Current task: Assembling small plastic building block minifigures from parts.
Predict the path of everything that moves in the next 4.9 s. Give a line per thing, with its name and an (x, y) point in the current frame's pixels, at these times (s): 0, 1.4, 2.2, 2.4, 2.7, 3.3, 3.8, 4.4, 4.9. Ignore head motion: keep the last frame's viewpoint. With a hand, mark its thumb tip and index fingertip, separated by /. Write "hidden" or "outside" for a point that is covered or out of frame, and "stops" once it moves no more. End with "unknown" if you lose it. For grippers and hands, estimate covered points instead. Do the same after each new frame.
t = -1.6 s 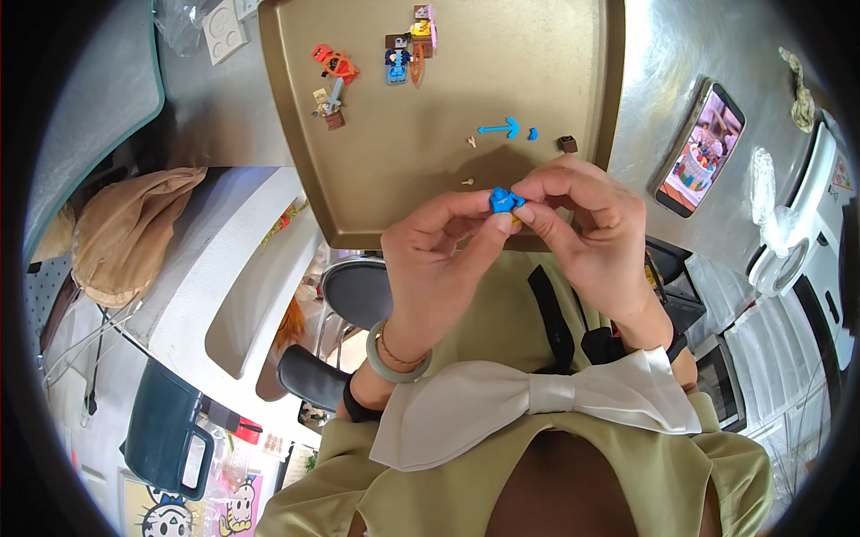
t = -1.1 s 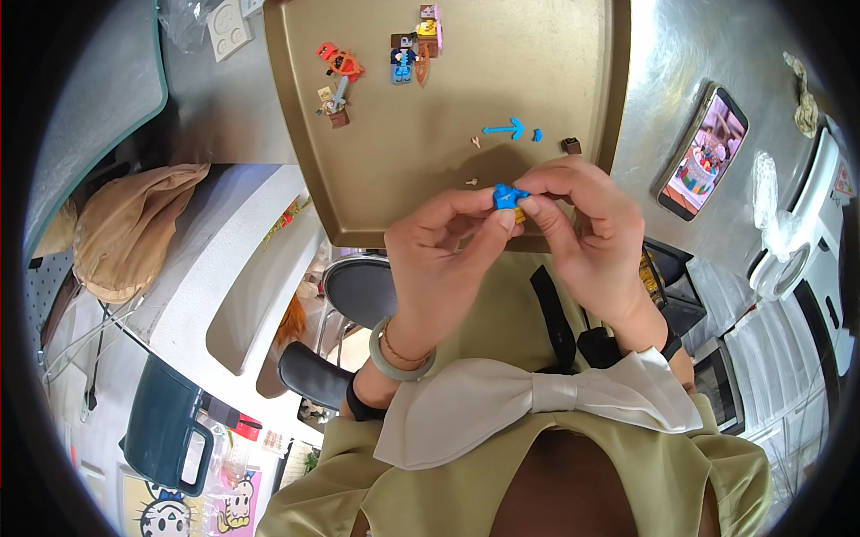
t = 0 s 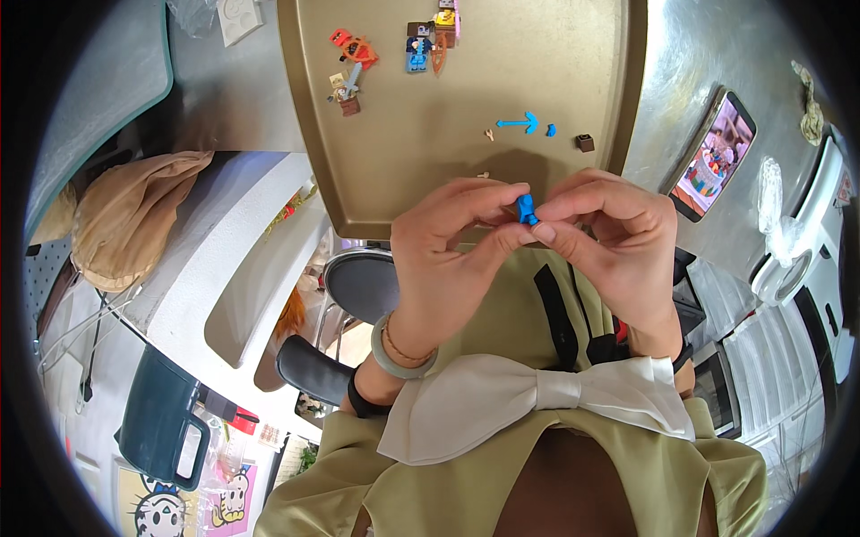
blue minifigure torso with mustard legs: (524, 207) (522, 223) (490, 188) (485, 186) (468, 177) (506, 184) (509, 180) (520, 186) (521, 189)
small blue minifigure arm: (551, 130) (551, 130) (551, 130) (551, 130) (551, 130) (549, 163) (557, 174) (545, 175) (536, 184)
left hand: (527, 228)/(517, 185) (509, 216)/(519, 191) (490, 204)/(486, 160) (485, 201)/(482, 158) (470, 189)/(469, 154) (509, 197)/(509, 168) (513, 196)/(515, 162) (524, 205)/(522, 172) (521, 206)/(520, 170)
right hand: (542, 227)/(542, 213) (531, 237)/(538, 221) (562, 135)/(567, 124) (560, 133)/(563, 123) (608, 136)/(609, 124) (560, 170)/(558, 156) (555, 181)/(553, 161) (555, 191)/(553, 169) (543, 196)/(541, 180)

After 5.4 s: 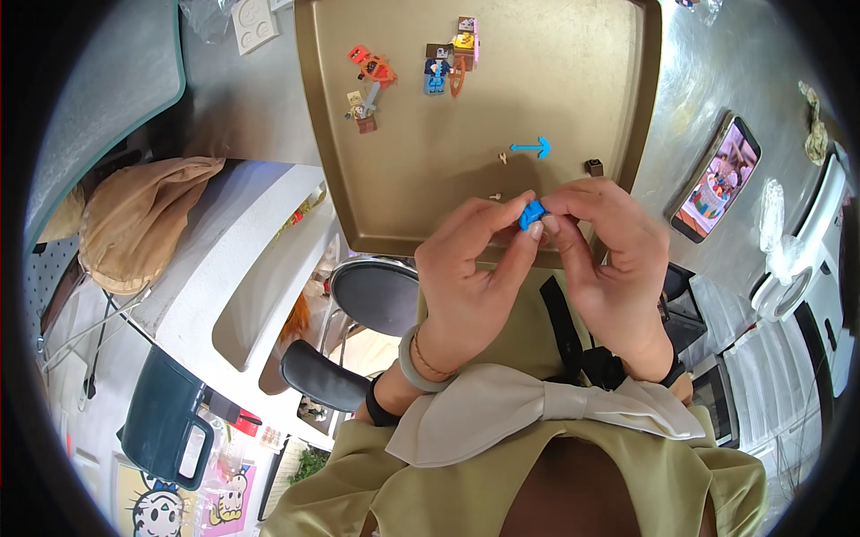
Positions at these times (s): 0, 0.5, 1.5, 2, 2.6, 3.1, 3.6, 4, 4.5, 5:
blue minifigure torso with mustard legs: (531, 215) (498, 209) (461, 198) (468, 209) (486, 216) (500, 237) (508, 243) (514, 250) (513, 251) (516, 257)
tiny tan minifigure hand: (503, 158) (503, 158) (512, 182) (517, 194) (503, 215) (515, 234) (528, 242) (536, 247) stops
left hand: (531, 227)/(524, 195) (499, 221)/(495, 193) (467, 208)/(458, 184) (480, 222)/(469, 185) (500, 238)/(484, 180) (503, 254)/(503, 205) (511, 262)/(509, 211) (517, 271)/(519, 221) (517, 273)/(518, 225) (523, 275)/(522, 230)
right hand: (557, 217)/(555, 205) (595, 192)/(596, 176) (515, 172)/(519, 167) (518, 203)/(517, 184) (519, 223)/(510, 209) (531, 233)/(523, 223) (541, 244)/(540, 231) (548, 250)/(547, 240) (542, 252)/(545, 237) (545, 250)/(549, 243)

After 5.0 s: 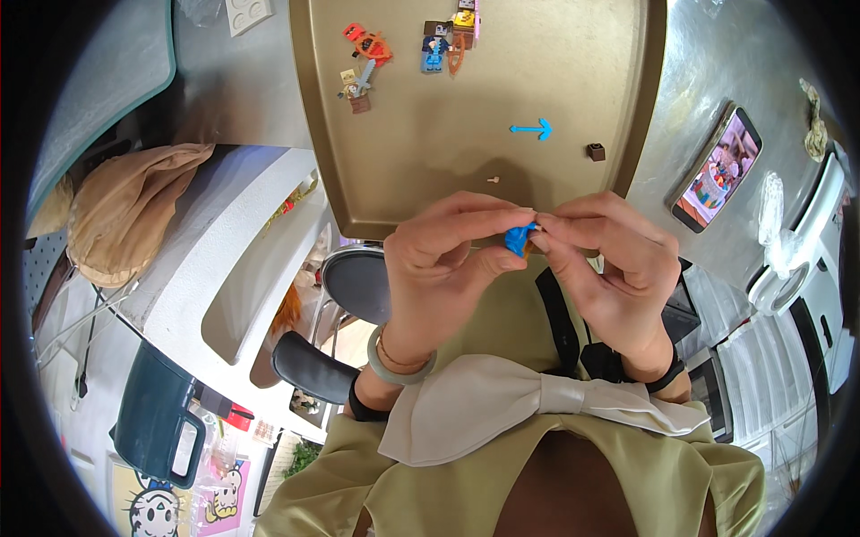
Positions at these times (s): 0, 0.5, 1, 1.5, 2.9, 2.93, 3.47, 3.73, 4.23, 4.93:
blue minifigure torso with mustard legs: (517, 240) (508, 231) (513, 232) (515, 240) (474, 236) (474, 236) (481, 243) (483, 236) (497, 218) (538, 222)
tiny tan minifigure hand: (537, 227) (522, 213) (531, 219) (532, 224) (488, 215) (488, 215) (492, 219) (494, 216) (514, 209) hidden
tiny tan minifigure hand: (493, 179) (493, 179) (493, 179) (493, 179) (488, 245) (489, 246) (494, 251) hidden hidden hidden
brown cube minifigure head: (595, 152) (595, 152) (595, 152) (595, 152) (595, 152) (595, 152) (595, 152) (595, 152) (593, 151) (579, 187)
left hand: (523, 259)/(524, 212) (515, 246)/(509, 204) (516, 253)/(512, 206) (519, 249)/(520, 211) (487, 257)/(472, 209) (487, 257)/(473, 209) (486, 251)/(479, 224) (486, 245)/(482, 220) (495, 229)/(493, 184) (528, 238)/(537, 194)
right hand: (547, 234)/(552, 226) (533, 218)/(536, 217) (539, 229)/(539, 215) (539, 233)/(542, 223) (508, 251)/(509, 234) (507, 251)/(509, 234) (507, 244)/(507, 241) (504, 245)/(505, 236) (608, 163)/(603, 140) (585, 201)/(570, 160)

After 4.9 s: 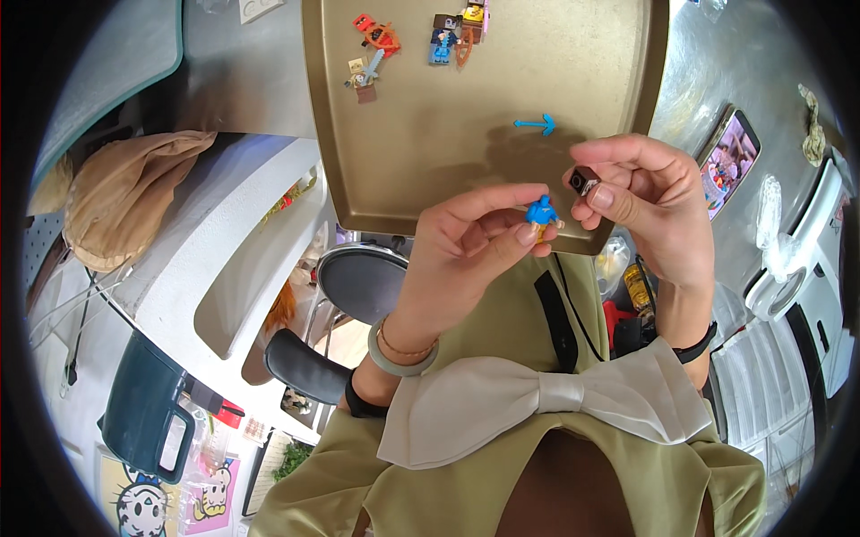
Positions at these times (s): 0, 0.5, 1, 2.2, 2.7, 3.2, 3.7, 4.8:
blue minifigure torso with mustard legs: (542, 215) (548, 217) (551, 216) (451, 190) (492, 186) (539, 193) (545, 194) (529, 194)
brown cube minifigure head: (583, 180) (570, 193) (575, 196) (447, 171) (488, 167) (543, 175) (548, 177) (525, 176)
light blue toy pickaxe: (539, 124) (539, 124) (539, 124) hidden (578, 173) (592, 213) (583, 213) hidden
left hand: (531, 229)/(540, 187) (536, 226)/(532, 186) (537, 223)/(527, 179) (466, 199)/(449, 156) (502, 193)/(485, 146) (543, 208)/(541, 152) (549, 209)/(543, 153) (530, 207)/(516, 151)
right hand: (589, 194)/(574, 153) (581, 200)/(570, 171) (587, 200)/(573, 173) (540, 151)/(548, 143) (589, 183)/(593, 168) (605, 211)/(602, 203) (581, 224)/(584, 205) (566, 222)/(577, 216)

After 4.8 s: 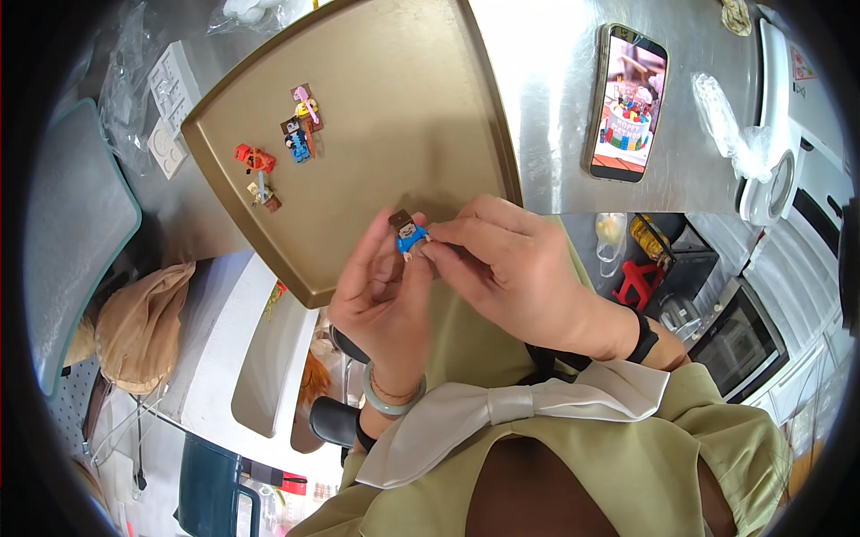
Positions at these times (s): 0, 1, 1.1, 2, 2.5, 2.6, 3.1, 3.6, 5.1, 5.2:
blue minifigure torso with mustard legs: (411, 239) (407, 232) (405, 230) (402, 234) (399, 240) (396, 243) (396, 236) (391, 235) (335, 244) (335, 247)
brown cube minifigure head: (403, 224) (398, 215) (396, 213) (393, 217) (391, 224) (389, 225) (389, 219) (384, 218) (326, 227) (317, 221)
light blue toy pickaxe: hidden hidden hidden (421, 237) (418, 234) (417, 234) (420, 225) (420, 225) (353, 247) (351, 252)
left hand: (418, 249)/(383, 209) (429, 241)/(392, 197) (426, 239)/(389, 195) (432, 243)/(394, 192) (440, 248)/(391, 195) (440, 248)/(391, 196) (432, 243)/(391, 195) (431, 241)/(387, 190) (380, 241)/(344, 195) (380, 245)/(341, 195)
right hand: (445, 253)/(452, 244) (458, 245)/(454, 226) (450, 241)/(449, 223) (449, 219)/(441, 203) (451, 229)/(438, 212) (450, 231)/(438, 213) (444, 227)/(436, 211) (448, 229)/(436, 205) (371, 202)/(358, 181) (361, 214)/(350, 197)

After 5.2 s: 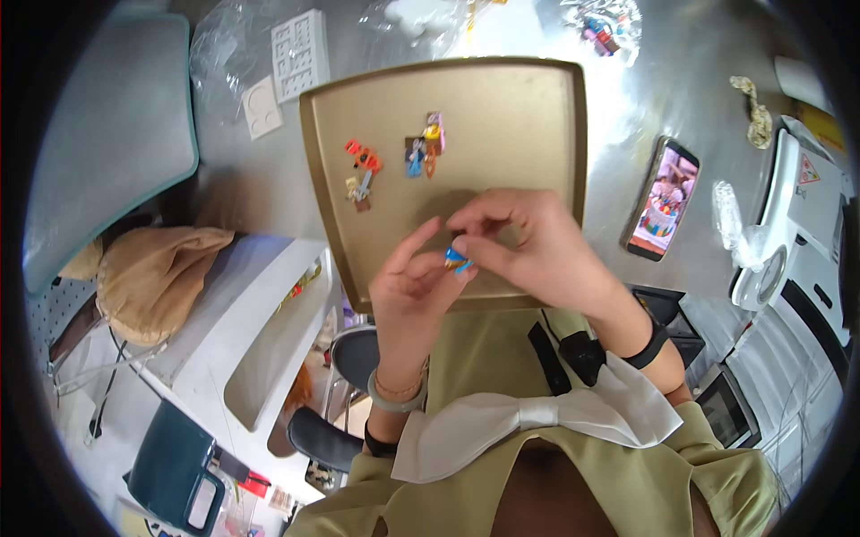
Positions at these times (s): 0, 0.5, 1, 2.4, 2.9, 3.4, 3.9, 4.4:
blue minifigure torso with mustard legs: (456, 258) (394, 221) (396, 213) (386, 218) stops
brown cube minifigure head: (444, 232) (393, 207) (397, 199) (383, 206) stops
light blue toy pickaxe: (464, 266) (410, 216) (411, 210) (397, 214) stops
small clear plastic bag: (599, 39) (599, 39) (578, 30) (495, 308) (497, 306) (488, 291) (483, 278) (490, 278)
red, blue and pink minifigure parts: (601, 40) (601, 40) (572, 31) (503, 299) (506, 302) (486, 289) (482, 271) (499, 226)
left hand: (465, 269)/(436, 219) (405, 235)/(385, 208) (405, 233)/(386, 212) (489, 270)/(491, 272) (491, 258)/(493, 268) (472, 236)/(477, 249) (455, 228)/(454, 241) (453, 256)/(451, 243)
right hand: (468, 238)/(459, 222) (624, 43)/(647, 35) (607, 41)/(612, 51) (515, 276)/(518, 277) (509, 261)/(522, 259) (507, 270)/(523, 267) (545, 282)/(545, 276) (537, 269)/(528, 261)

